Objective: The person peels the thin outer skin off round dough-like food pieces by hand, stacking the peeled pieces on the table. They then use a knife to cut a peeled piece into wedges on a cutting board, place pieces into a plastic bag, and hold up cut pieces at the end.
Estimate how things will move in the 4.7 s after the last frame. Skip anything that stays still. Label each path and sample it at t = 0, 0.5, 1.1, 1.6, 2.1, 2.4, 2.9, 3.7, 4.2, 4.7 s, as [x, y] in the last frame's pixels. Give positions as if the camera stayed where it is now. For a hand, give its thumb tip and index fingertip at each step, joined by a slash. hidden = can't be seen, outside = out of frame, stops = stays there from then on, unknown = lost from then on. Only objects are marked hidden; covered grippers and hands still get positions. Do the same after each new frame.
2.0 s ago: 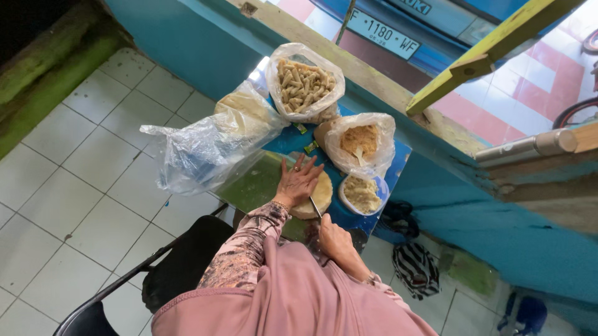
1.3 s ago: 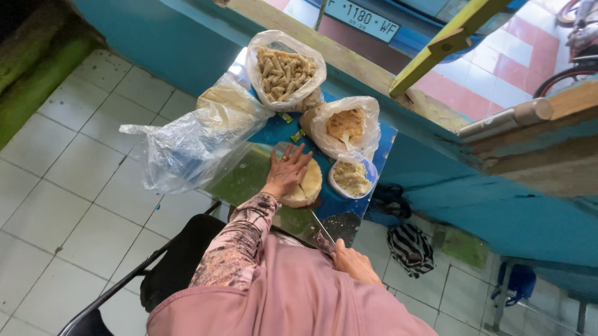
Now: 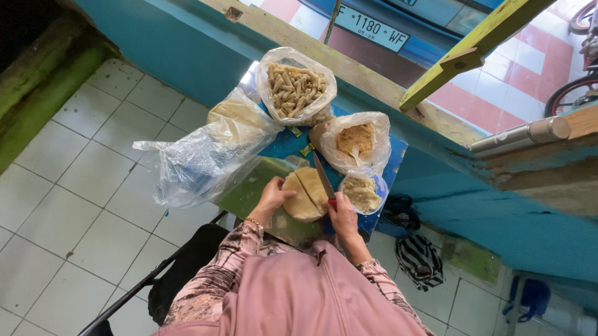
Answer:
red-handled knife: [327, 187] [312, 200] [312, 200] [339, 239] [338, 200] [326, 199] [339, 217] [348, 220] [322, 215] [313, 217]
cut stack of pale dough wrappers: [315, 189] [316, 188] [316, 188] [316, 188] [316, 188] [314, 188] [312, 188] [321, 198] [303, 198] [303, 201]
cut stack of pale dough wrappers: [297, 201] [301, 203] [301, 203] [301, 203] [296, 200] [289, 203] [257, 194] [251, 190] stops
left hand: [306, 188]/[294, 176] [292, 187]/[281, 163] [307, 190]/[289, 163] [306, 192]/[287, 164] [306, 189]/[289, 177] [295, 194]/[285, 177] [260, 179]/[246, 161] [326, 196]/[312, 176] [303, 202]/[296, 205] [303, 208]/[287, 205]
right hand: [319, 195]/[331, 185] [328, 222]/[313, 193] [322, 218]/[311, 190] [354, 265]/[346, 238] [332, 213]/[340, 198] [324, 206]/[329, 193] [338, 228]/[342, 215] [341, 223]/[346, 216] [318, 226]/[317, 216] [310, 223]/[317, 219]

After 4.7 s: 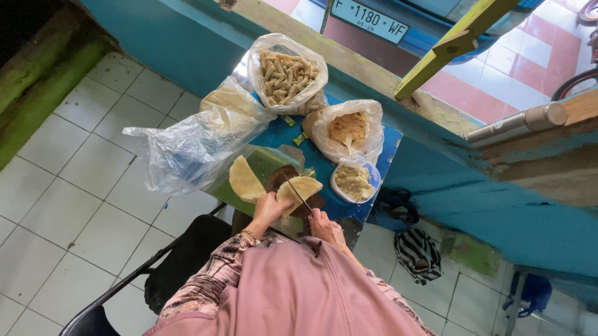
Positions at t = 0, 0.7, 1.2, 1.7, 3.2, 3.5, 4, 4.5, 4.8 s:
red-handled knife: [307, 207] [305, 209] [306, 209] [305, 207] [343, 232] [350, 229] [349, 237] [356, 223] [355, 224]
cut stack of pale dough wrappers: [298, 191] [303, 191] [304, 190] [303, 189] [297, 191] [308, 193] [307, 194] [306, 192] [282, 137]
left hand: [297, 198]/[282, 196] [291, 201]/[308, 187] [290, 205]/[308, 187] [291, 206]/[310, 187] [292, 201]/[284, 176] [317, 197]/[326, 187] [312, 203]/[308, 179] [314, 201]/[315, 170] [300, 138]/[290, 121]
right hand: [304, 213]/[311, 210] [302, 216]/[311, 212] [303, 216]/[311, 213] [303, 215]/[309, 210] [341, 245]/[350, 245] [348, 242]/[356, 244] [347, 249]/[355, 250] [354, 238]/[361, 239] [353, 240]/[359, 242]

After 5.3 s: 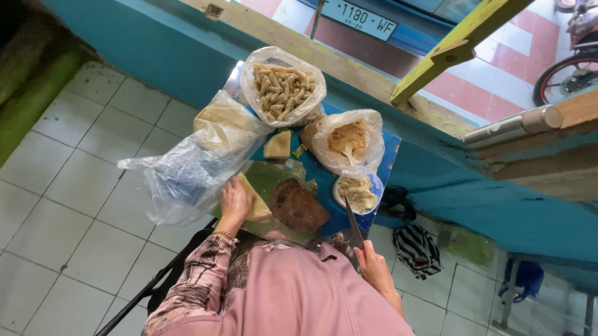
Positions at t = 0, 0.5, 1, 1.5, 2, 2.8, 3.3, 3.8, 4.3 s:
red-handled knife: [356, 232] [358, 228] [352, 225] [313, 220] [308, 222] [304, 221] [306, 222] [315, 238] [349, 234]
cut stack of pale dough wrappers: [252, 201] [260, 207] [299, 211] stops
left hand: [259, 187]/[238, 165] [265, 193]/[251, 180] [295, 201]/[281, 196] [292, 203]/[283, 207] [290, 209]/[281, 211] [288, 219]/[312, 197] [287, 219]/[310, 196] [288, 222]/[311, 198] [289, 216]/[287, 193]
right hand: [355, 247]/[360, 246] [359, 243]/[364, 242] [349, 234]/[354, 234] [310, 228]/[319, 226] [305, 231]/[314, 230] [300, 226]/[307, 221] [302, 229]/[311, 225] [313, 249]/[321, 244] [349, 251]/[358, 234]

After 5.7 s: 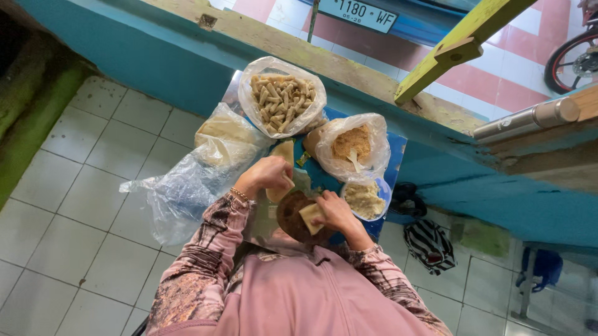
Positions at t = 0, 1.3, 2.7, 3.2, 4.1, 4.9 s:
cut stack of pale dough wrappers: [295, 204] [298, 193] [306, 238] [304, 248] [277, 273] [190, 201]
clear plastic bag of dough wrappers: [198, 175] [198, 175] [198, 175] [198, 175] [198, 175] [217, 177]
left hand: [290, 188]/[291, 178] [296, 183]/[304, 178] [276, 231]/[287, 218] [285, 235]/[295, 225] [246, 268]/[259, 260] [203, 181]/[205, 169]
right hand: [311, 224]/[314, 199] [306, 208]/[311, 193] [320, 243]/[314, 236] [323, 251]/[315, 245] [291, 277]/[313, 248] [227, 185]/[225, 179]

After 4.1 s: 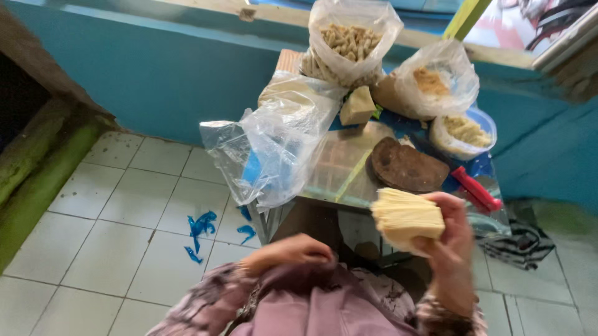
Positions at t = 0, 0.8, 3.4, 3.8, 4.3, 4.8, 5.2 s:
cut stack of pale dough wrappers: [407, 219] [269, 161] [321, 136] stops
small thin dough wrapper with filling: hidden hidden [360, 58] [362, 47] [382, 174] [358, 209] [359, 208]
left hand: [328, 272]/[339, 262] [267, 158]/[264, 150] unknown
right hand: [414, 240]/[428, 198] [301, 148]/[300, 137] [356, 52]/[359, 46] [363, 40]/[366, 37] [396, 168]/[397, 168] [369, 213]/[371, 212] [377, 211]/[384, 208]

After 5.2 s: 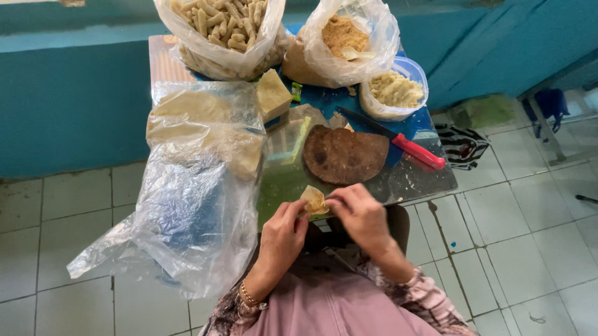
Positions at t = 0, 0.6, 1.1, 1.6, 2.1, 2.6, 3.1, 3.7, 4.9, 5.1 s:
left hand: [306, 214]/[303, 202] [303, 220]/[305, 212] [308, 220]/[310, 207] [307, 220]/[308, 207] [309, 214]/[310, 207] [312, 212]/[311, 208] [308, 214]/[304, 212] [311, 221]/[310, 217] [311, 213]/[311, 207] [308, 212]/[310, 199]
right hand: [332, 198]/[338, 192] [402, 121]/[398, 111] [402, 116]/[399, 102] [336, 205]/[315, 187] [335, 210]/[333, 192] [326, 213]/[321, 202] [320, 215]/[323, 206] [323, 217]/[328, 205] [322, 215]/[323, 212] [321, 210]/[324, 198]

